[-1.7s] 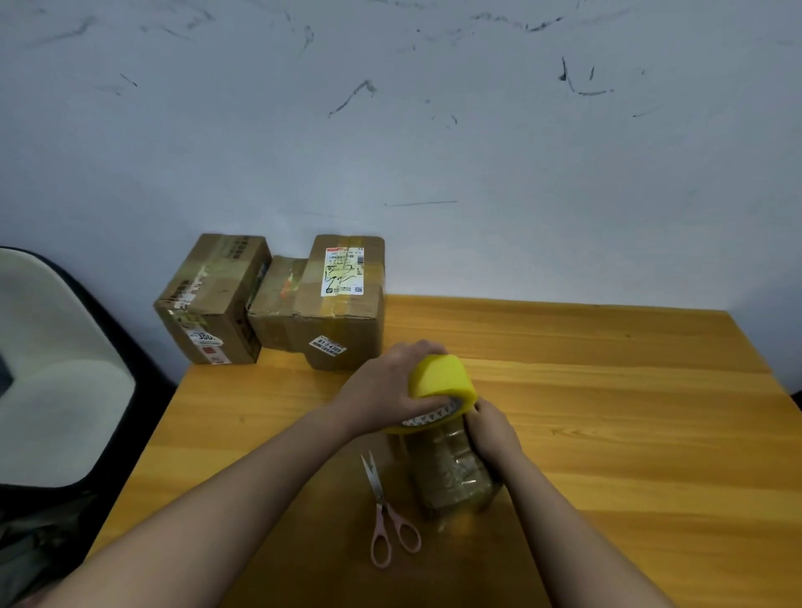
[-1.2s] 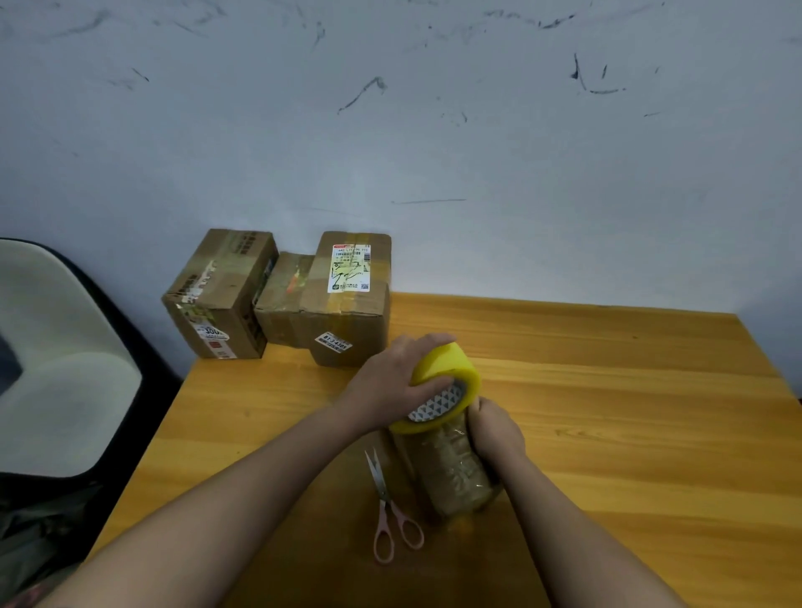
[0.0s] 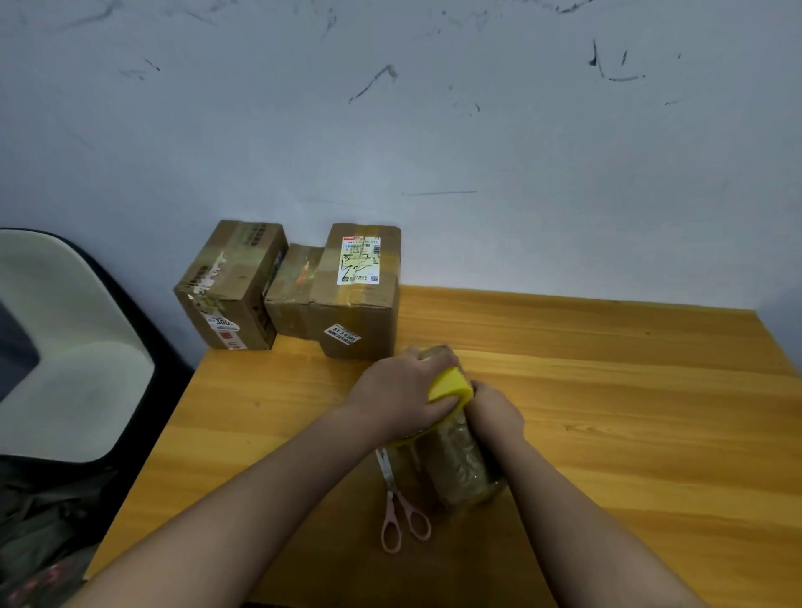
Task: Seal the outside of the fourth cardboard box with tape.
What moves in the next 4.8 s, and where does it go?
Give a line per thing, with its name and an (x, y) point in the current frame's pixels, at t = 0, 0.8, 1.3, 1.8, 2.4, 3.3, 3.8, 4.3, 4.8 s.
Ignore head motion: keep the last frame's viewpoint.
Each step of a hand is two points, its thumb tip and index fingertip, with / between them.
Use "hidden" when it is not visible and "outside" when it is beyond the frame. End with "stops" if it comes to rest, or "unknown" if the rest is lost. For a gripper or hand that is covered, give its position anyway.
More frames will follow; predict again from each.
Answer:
small taped cardboard box: (451, 439) (433, 427) (459, 424) (493, 396) stops
yellow tape roll: (430, 405) (372, 436) (397, 430) (443, 436) (445, 439) (436, 477) (446, 457) stops
left hand: (462, 387)/(461, 343) (398, 433)/(401, 390) (419, 433)/(412, 390) (453, 456)/(447, 398) (459, 453)/(443, 404) (459, 474)/(434, 416) (468, 470)/(430, 407) (366, 474)/(380, 470) (357, 515)/(365, 514)
right hand: (458, 379)/(459, 390) (436, 379)/(445, 344) (423, 407)/(451, 373) (466, 400)/(487, 351) (461, 397)/(486, 353) (466, 396)/(483, 348) (463, 397)/(484, 347) (372, 473)/(373, 479) (391, 513)/(388, 488)

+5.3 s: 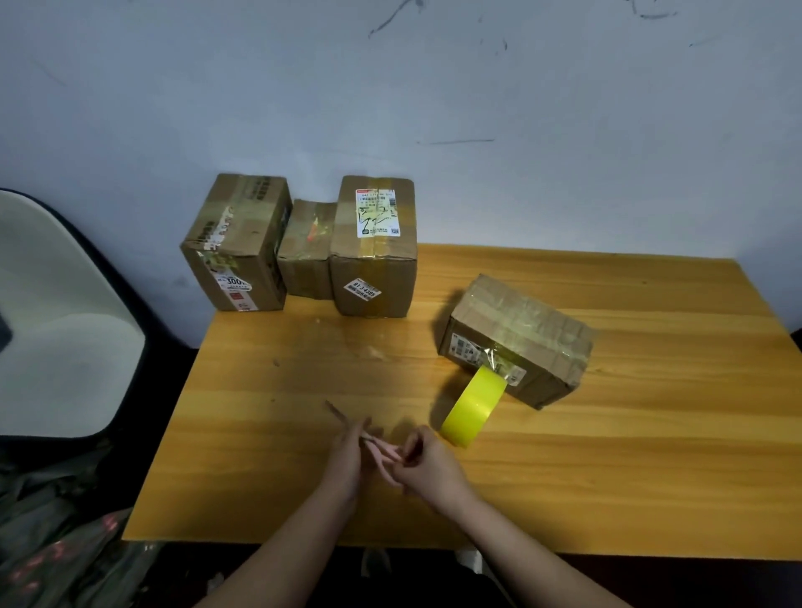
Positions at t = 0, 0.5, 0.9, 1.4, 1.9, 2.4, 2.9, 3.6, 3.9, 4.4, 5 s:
yellow tape roll: (474, 406) (471, 407) (466, 406) (464, 408) (465, 409) (440, 410) (340, 412) (334, 429) stops
pink-handled scissors: (368, 441) (492, 381) (573, 415) (543, 402) (529, 395) (535, 399) (438, 424) (407, 453) stops
left hand: (362, 420)/(380, 428) (472, 343)/(473, 356) (484, 396)/(466, 399) (480, 396)/(459, 392) (478, 393)/(458, 389) (451, 392)/(443, 395) (366, 432)/(357, 404) (383, 433)/(370, 413) (494, 342)/(492, 290) (487, 369)/(487, 312) (481, 392)/(480, 334)
right hand: (385, 466)/(407, 454) (504, 410)/(518, 415) (576, 436)/(594, 439) (544, 413)/(563, 424) (532, 411)/(558, 423) (539, 419)/(560, 425) (449, 430)/(456, 428) (433, 417)/(438, 408) (504, 351)/(513, 318) (490, 366)/(509, 319) (501, 391)/(503, 331)

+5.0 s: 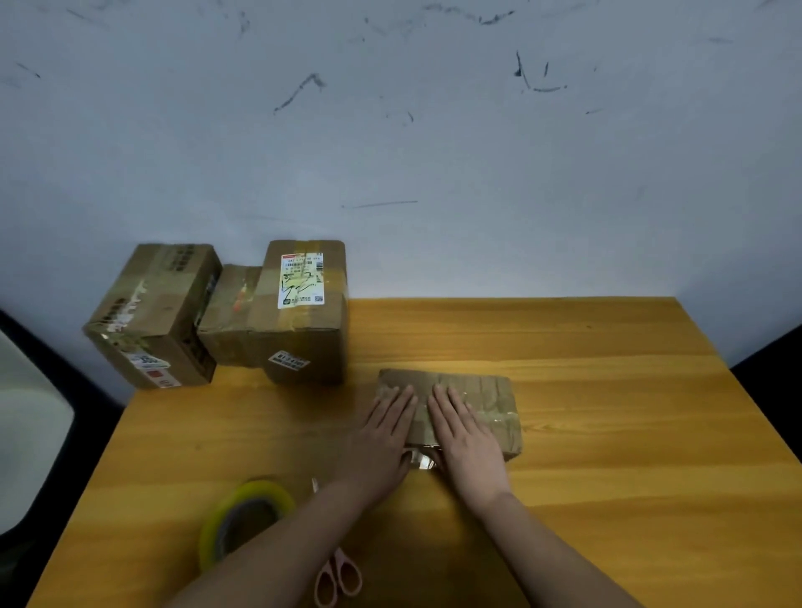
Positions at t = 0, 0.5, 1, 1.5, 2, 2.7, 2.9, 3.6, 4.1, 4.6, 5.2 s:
small taped cardboard box: (445, 416) (446, 419) (448, 419) (446, 420) (445, 423) (448, 426) (448, 426) (447, 426) (445, 429) (440, 430) (431, 395)
left hand: (412, 472)/(409, 406) (432, 382)/(422, 356) (435, 396)/(421, 362) (418, 380)/(398, 360) (415, 380)/(381, 356) (422, 469)/(429, 413) (423, 460)/(426, 419) (415, 470)/(421, 424) (398, 431)/(379, 387) (388, 413)/(373, 404) (401, 373)/(362, 356)
right hand: (437, 467)/(434, 401) (440, 375)/(440, 358) (424, 368)/(430, 376) (460, 371)/(473, 375) (485, 386)/(503, 374) (445, 456)/(445, 408) (445, 459)/(447, 416) (444, 476)/(447, 421) (490, 426)/(516, 396) (498, 417)/(508, 426) (451, 401)/(486, 401)

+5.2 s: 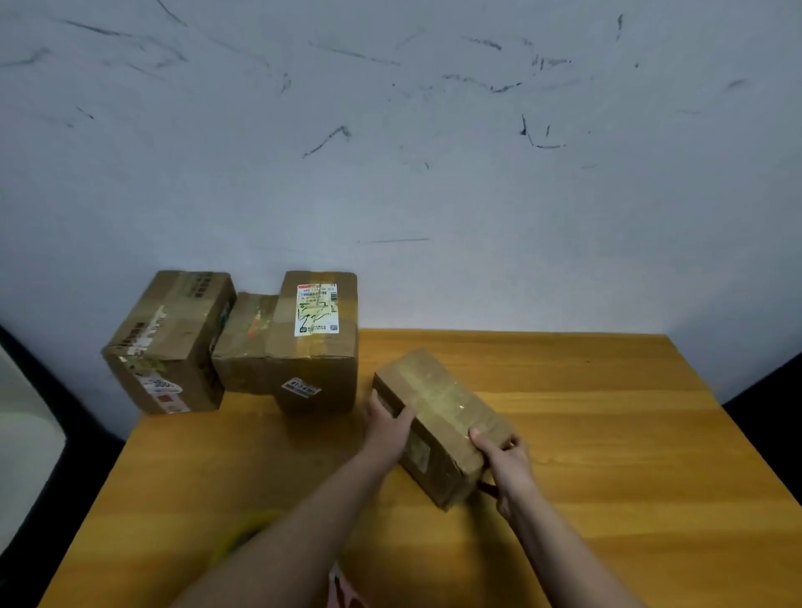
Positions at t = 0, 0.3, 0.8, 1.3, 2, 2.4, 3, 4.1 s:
small taped cardboard box: (441, 424) (421, 374) (389, 347) stops
yellow tape roll: (254, 555) (254, 555) (254, 555) (254, 555) (263, 565) (282, 544) (468, 420) (455, 357)
pink-handled scissors: (337, 577) (337, 577) (337, 577) (337, 577) (338, 574) (372, 544) (532, 417) (496, 374)
left hand: (415, 401)/(376, 384) (424, 401)/(400, 396) (375, 397)/(359, 387) (350, 404)/(344, 389) outside/(265, 575) (298, 590)/(300, 545) (490, 454)/(484, 423) (463, 370)/(464, 354)
right hand: (462, 429)/(494, 431) (433, 388)/(467, 402) (400, 360)/(415, 369) (410, 365)/(426, 369) (320, 602)/(345, 545) (348, 583)/(382, 535) (520, 442)/(542, 428) (499, 374)/(511, 366)

